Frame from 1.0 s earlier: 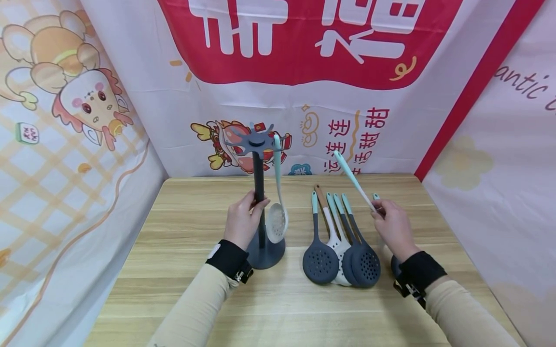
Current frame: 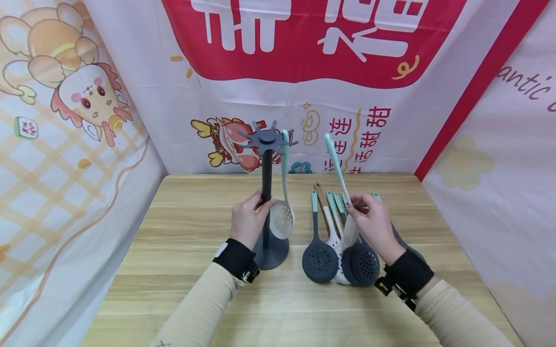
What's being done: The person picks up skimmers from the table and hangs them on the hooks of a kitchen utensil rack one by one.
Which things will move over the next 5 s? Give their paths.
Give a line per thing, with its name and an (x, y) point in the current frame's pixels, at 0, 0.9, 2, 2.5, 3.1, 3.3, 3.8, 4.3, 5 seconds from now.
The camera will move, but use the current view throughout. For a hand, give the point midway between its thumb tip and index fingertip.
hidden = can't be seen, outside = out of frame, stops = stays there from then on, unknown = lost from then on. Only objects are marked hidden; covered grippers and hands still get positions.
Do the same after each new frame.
white skimmer with mint handle: (345, 190) (334, 189) (325, 193) (316, 196) (305, 198) (304, 197) (303, 197) (303, 196) (298, 196)
right hand: (344, 203) (333, 206) (324, 208) (316, 212) (301, 214) (299, 213) (299, 212) (298, 211) (303, 209)

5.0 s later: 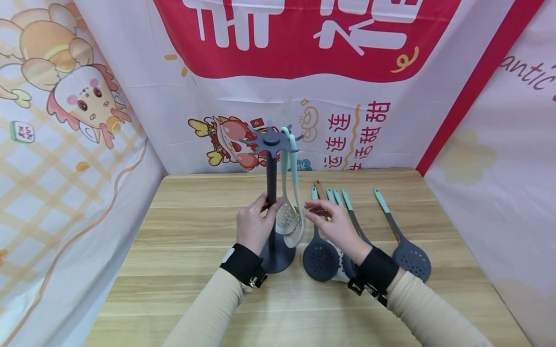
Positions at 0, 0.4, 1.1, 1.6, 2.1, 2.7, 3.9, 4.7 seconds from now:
dark gray skimmer with mint handle: (399, 234) (399, 234) (399, 234) (389, 226) (390, 227) (390, 227) (388, 232) (382, 223)
right hand: (301, 208) (327, 209) (364, 215) (386, 229) (387, 234) (387, 238) (390, 233) (383, 221)

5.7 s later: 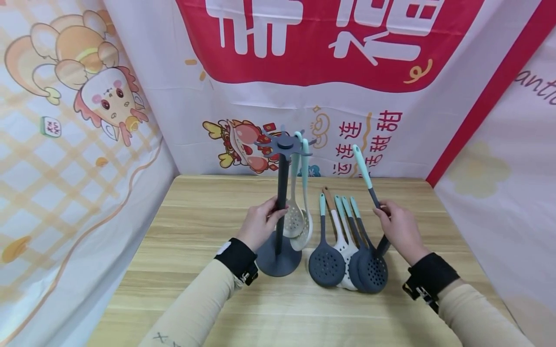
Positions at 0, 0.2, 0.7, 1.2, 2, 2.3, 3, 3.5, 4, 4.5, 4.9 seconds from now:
dark gray skimmer with mint handle: (377, 204) (371, 203) (350, 205) (340, 213) (335, 215) (335, 215) (333, 217) (328, 217) (320, 216) (312, 215) (309, 213)
right hand: (372, 206) (365, 205) (344, 211) (334, 221) (330, 224) (330, 226) (328, 226) (323, 226) (314, 225) (305, 222) (301, 220)

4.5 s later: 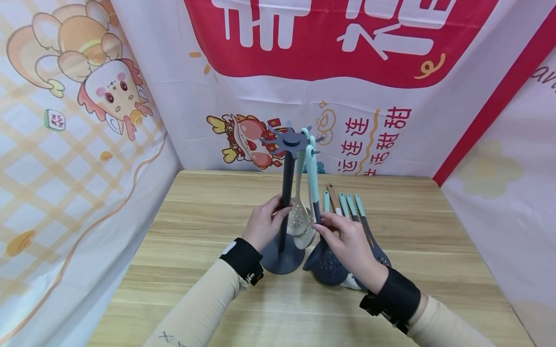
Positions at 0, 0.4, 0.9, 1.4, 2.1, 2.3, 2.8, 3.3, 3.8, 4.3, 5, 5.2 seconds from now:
right hand: (311, 221) (306, 219) (304, 218) (299, 217) (318, 210) (323, 210) (342, 215) (352, 221) (362, 226) (366, 231) (368, 236) (368, 236)

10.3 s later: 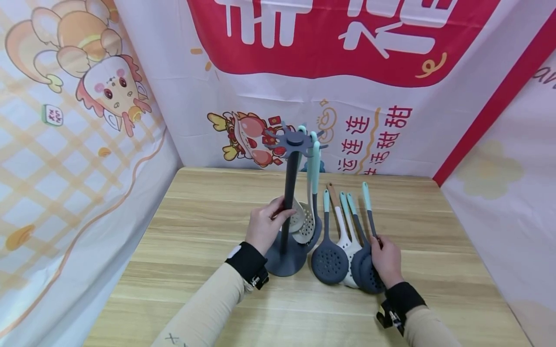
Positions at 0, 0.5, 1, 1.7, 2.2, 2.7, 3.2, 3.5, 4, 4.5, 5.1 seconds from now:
dark gray skimmer with mint handle: (374, 233) (380, 234) (391, 236) (400, 239) (396, 240) (390, 239) (388, 237) (386, 236) (380, 235) (375, 232) (373, 232)
right hand: (369, 237) (374, 237) (385, 239) (393, 243) (389, 245) (384, 243) (381, 242) (378, 241) (373, 241) (370, 238) (367, 239)

